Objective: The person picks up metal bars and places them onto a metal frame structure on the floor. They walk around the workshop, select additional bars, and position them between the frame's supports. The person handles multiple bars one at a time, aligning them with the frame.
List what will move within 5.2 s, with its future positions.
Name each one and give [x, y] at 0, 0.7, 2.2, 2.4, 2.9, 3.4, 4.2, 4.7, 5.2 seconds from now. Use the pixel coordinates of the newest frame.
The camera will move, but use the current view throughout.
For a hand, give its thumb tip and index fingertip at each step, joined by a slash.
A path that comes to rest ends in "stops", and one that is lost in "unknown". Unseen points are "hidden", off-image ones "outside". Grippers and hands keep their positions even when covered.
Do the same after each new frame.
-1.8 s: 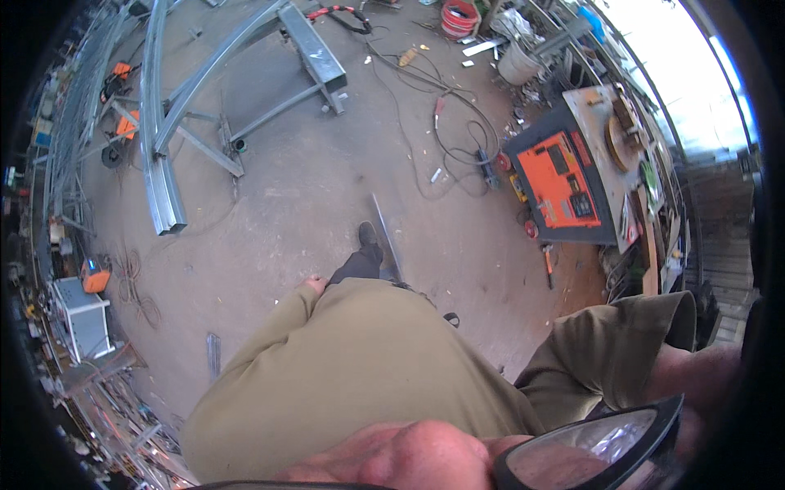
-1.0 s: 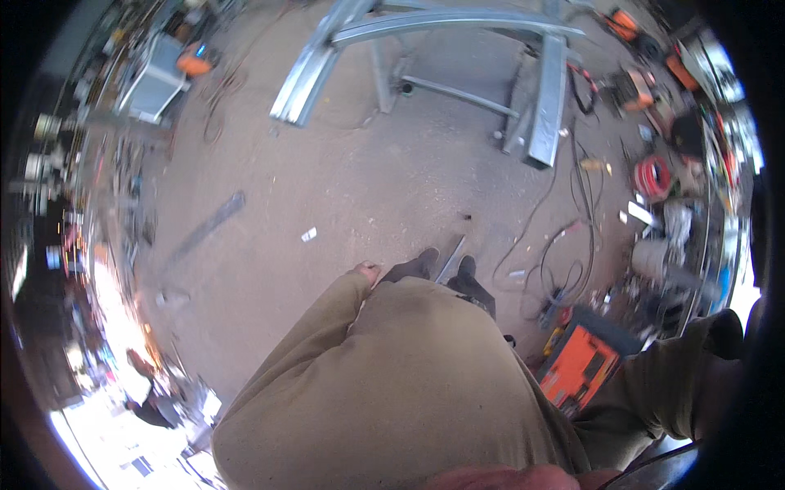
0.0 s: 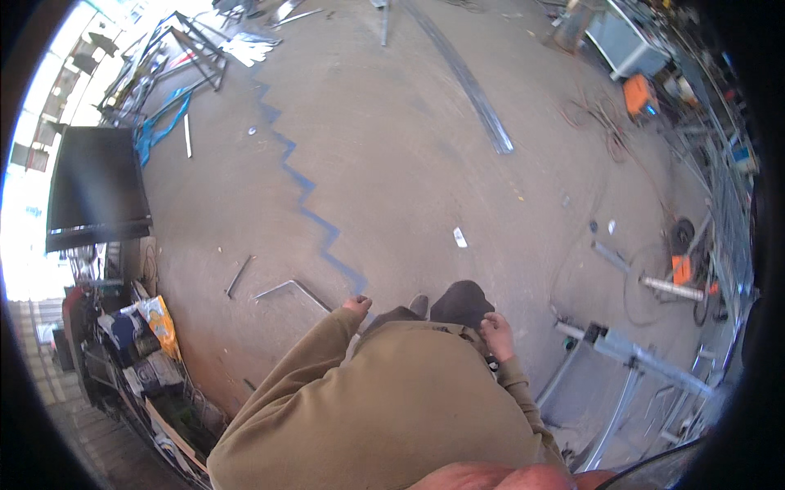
long galvanized metal bar: hidden hidden [245, 20] [245, 20] [254, 31] [250, 28] [257, 33] stops
long galvanized metal bar: hidden hidden [246, 21] [246, 21] [255, 32] [251, 29] [258, 33] stops
left hand: [370, 301]/[366, 302] [329, 182]/[328, 192] [257, 19]/[258, 23] [260, 20]/[260, 24] [249, 19]/[247, 21] [259, 34]/[258, 39] [268, 39]/[268, 44] stops
right hand: [483, 321]/[484, 316] [423, 90]/[423, 94] [280, 12]/[283, 13] [273, 29]/[278, 29] [276, 44]/[281, 41] [275, 44]/[281, 41] [271, 35]/[274, 37] [277, 27]/[284, 21] [277, 28]/[285, 21]

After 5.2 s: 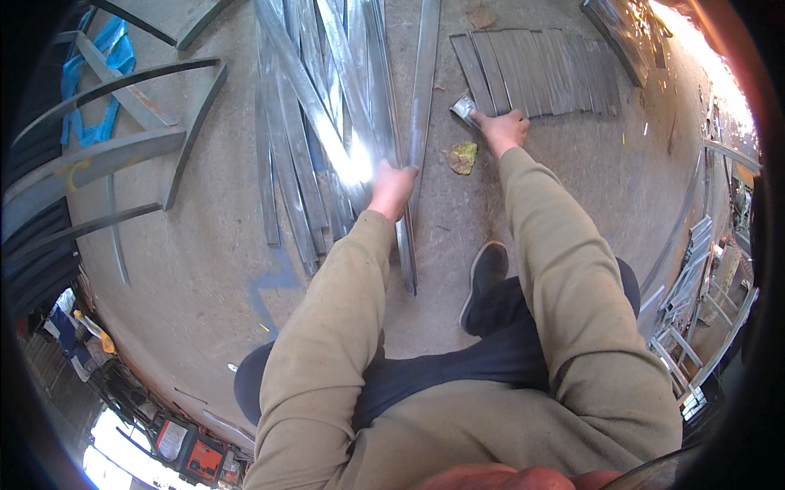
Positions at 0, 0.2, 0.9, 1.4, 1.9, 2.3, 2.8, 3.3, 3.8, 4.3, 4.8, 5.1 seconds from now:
long galvanized metal bar: [388, 129] [387, 132] [387, 130] [388, 124] [388, 130] [239, 232] outside outside outside outside outside [259, 489]
long galvanized metal bar: [391, 131] [390, 135] [390, 133] [391, 127] [390, 133] [250, 229] outside outside outside outside outside [259, 488]
short flat metal bar: [470, 73] [470, 73] [470, 73] [470, 70] [466, 68] [668, 282] hidden hidden hidden hidden outside outside
short flat metal bar: [489, 71] [489, 71] [486, 69] [490, 69] [472, 67] [645, 209] hidden hidden hidden hidden outside outside
left hand: [414, 167]/[399, 163] [414, 167]/[398, 163] [413, 167]/[399, 162] [409, 168]/[392, 162] [404, 172]/[393, 167] [296, 254]/[291, 241] [264, 486]/[257, 475] outside outside outside outside [258, 488]/[260, 486]
right hand: [476, 114]/[516, 114] [478, 119]/[519, 114] [470, 118]/[503, 107] [466, 117]/[493, 108] [464, 96]/[465, 102] [559, 334]/[525, 321] unknown

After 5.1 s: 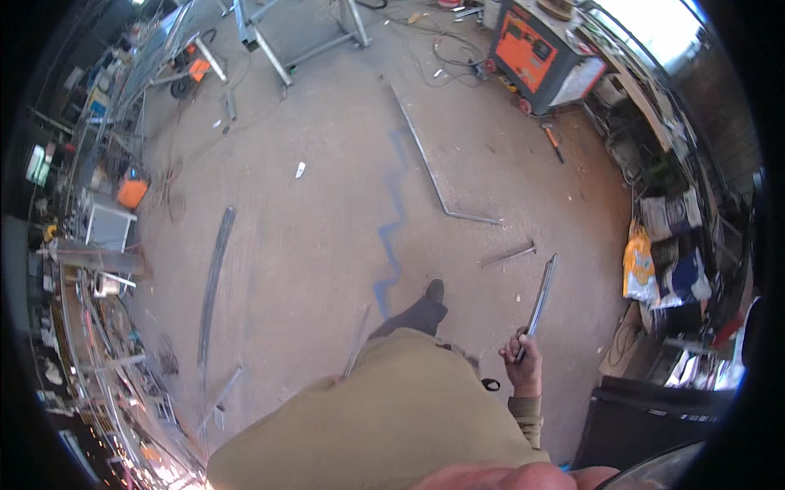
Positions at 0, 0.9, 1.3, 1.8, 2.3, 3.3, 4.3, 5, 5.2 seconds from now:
long galvanized metal bar: [357, 343] [330, 153] [308, 69] [293, 28] [297, 15] outside [312, 8] [312, 6] [315, 16]
long galvanized metal bar: [358, 343] [332, 152] [310, 69] [294, 27] [298, 15] outside [312, 8] [311, 6] [315, 16]
short flat metal bar: [536, 309] [402, 12] outside outside outside stops
short flat metal bar: [541, 304] [400, 6] outside outside outside stops
left hand: [350, 385]/[348, 385] [344, 176]/[338, 186] [320, 84]/[314, 90] [315, 29]/[309, 33] [314, 10]/[309, 14] [297, 2]/[297, 1] [281, 27]/[282, 23] [286, 21]/[282, 21] [286, 22]/[282, 22]
right hand: [523, 336]/[520, 335] [411, 30]/[413, 31] outside outside outside outside outside outside outside

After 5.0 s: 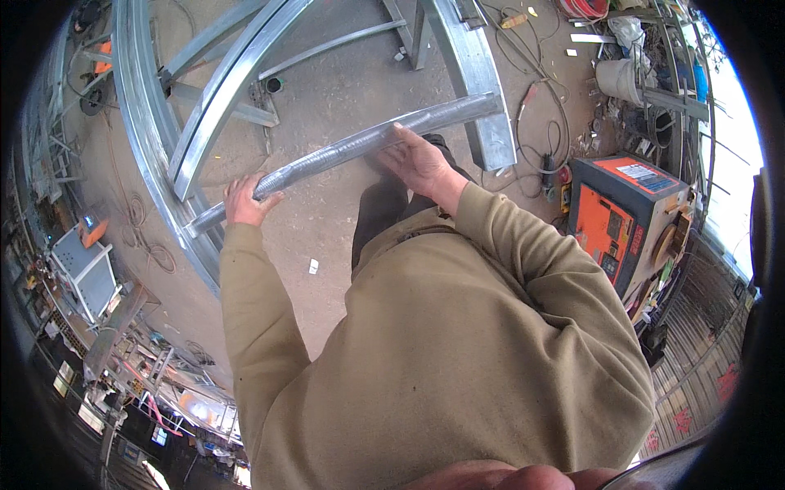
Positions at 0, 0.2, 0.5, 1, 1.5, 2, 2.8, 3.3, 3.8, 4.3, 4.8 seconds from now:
long galvanized metal bar: [343, 149] [346, 147] [347, 147] [333, 152] [325, 152] [330, 152] [339, 154] [336, 156] [329, 158] stops
long galvanized metal bar: [343, 153] [346, 151] [348, 151] [331, 158] [324, 159] [328, 158] [339, 158] [336, 159] [329, 162] stops
left hand: [280, 198]/[264, 175] [280, 199]/[264, 176] [281, 199]/[267, 175] [289, 193]/[273, 169] [293, 188]/[271, 163] [292, 189]/[273, 164] [283, 198]/[268, 171] [283, 198]/[270, 172] [287, 195]/[271, 170] stops
right hand: [395, 128]/[386, 133] [415, 142]/[408, 152] [495, 86]/[501, 87] [504, 81]/[502, 83] [503, 78]/[505, 84] [509, 83]/[516, 87] [494, 83]/[500, 80] [487, 84]/[500, 70] [479, 77]/[500, 66] [490, 76]/[498, 69] [493, 81]/[498, 70]

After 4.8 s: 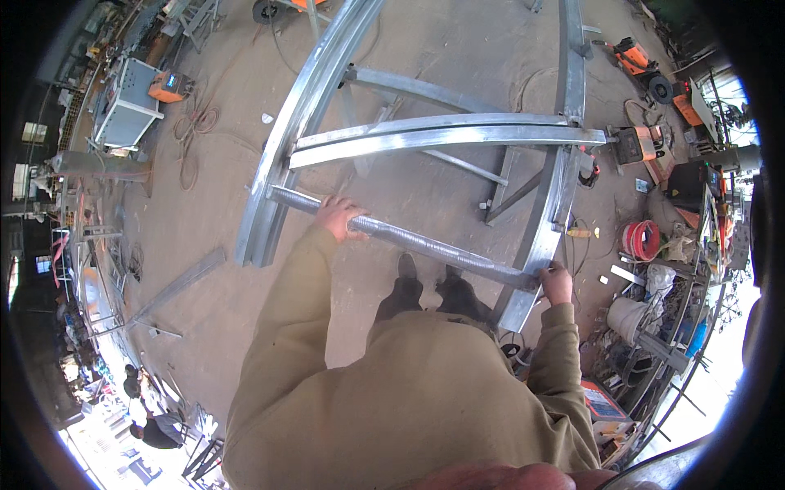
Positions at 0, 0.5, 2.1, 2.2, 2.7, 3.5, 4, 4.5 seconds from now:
long galvanized metal bar: [405, 239] [407, 235] [403, 241] [404, 243] [424, 196] [445, 130] [428, 126] [428, 126]
long galvanized metal bar: [405, 243] [405, 239] [407, 244] [414, 250] [414, 250] [414, 250] [414, 250] [429, 254]
short flat metal bar: [569, 185] [569, 185] [569, 185] [569, 185] [569, 185] [568, 193] [567, 198] [576, 214]
left hand: [363, 240]/[367, 214] [366, 239]/[368, 212] [355, 238]/[359, 214] [355, 238]/[358, 216] [379, 195]/[380, 172] [394, 146]/[387, 125] [435, 252]/[436, 222] [429, 267]/[432, 244]
right hand: [540, 270]/[548, 265] [544, 268]/[548, 263] [488, 284]/[495, 262] [487, 282]/[494, 265] [524, 235]/[531, 213] [536, 147]/[537, 126] [554, 208]/[568, 210] [574, 220]/[575, 217]

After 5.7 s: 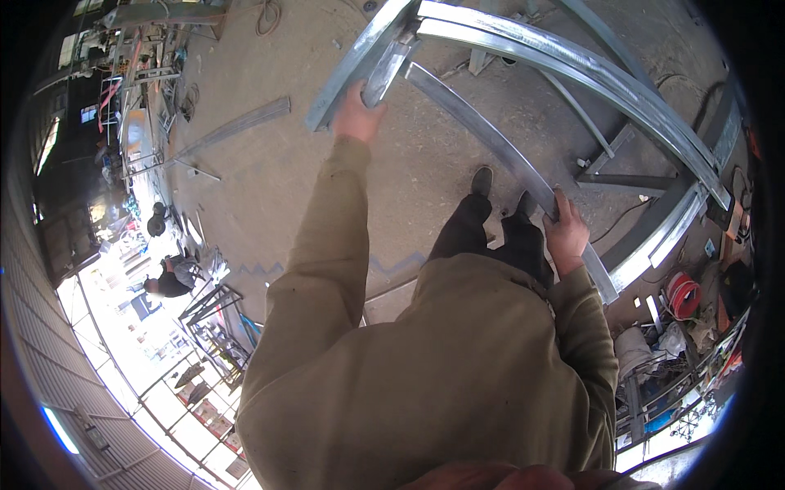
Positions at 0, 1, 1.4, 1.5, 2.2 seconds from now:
short flat metal bar: [385, 71] [383, 55] [362, 106] [363, 123] [430, 140]
left hand: [384, 101]/[364, 84] [375, 85]/[364, 73] [370, 128]/[354, 115] [377, 147]/[363, 134] [428, 172]/[417, 152]
right hand: [547, 218]/[557, 192] [551, 228]/[562, 202] [543, 221]/[552, 195] [538, 215]/[546, 190] [532, 206]/[544, 178]

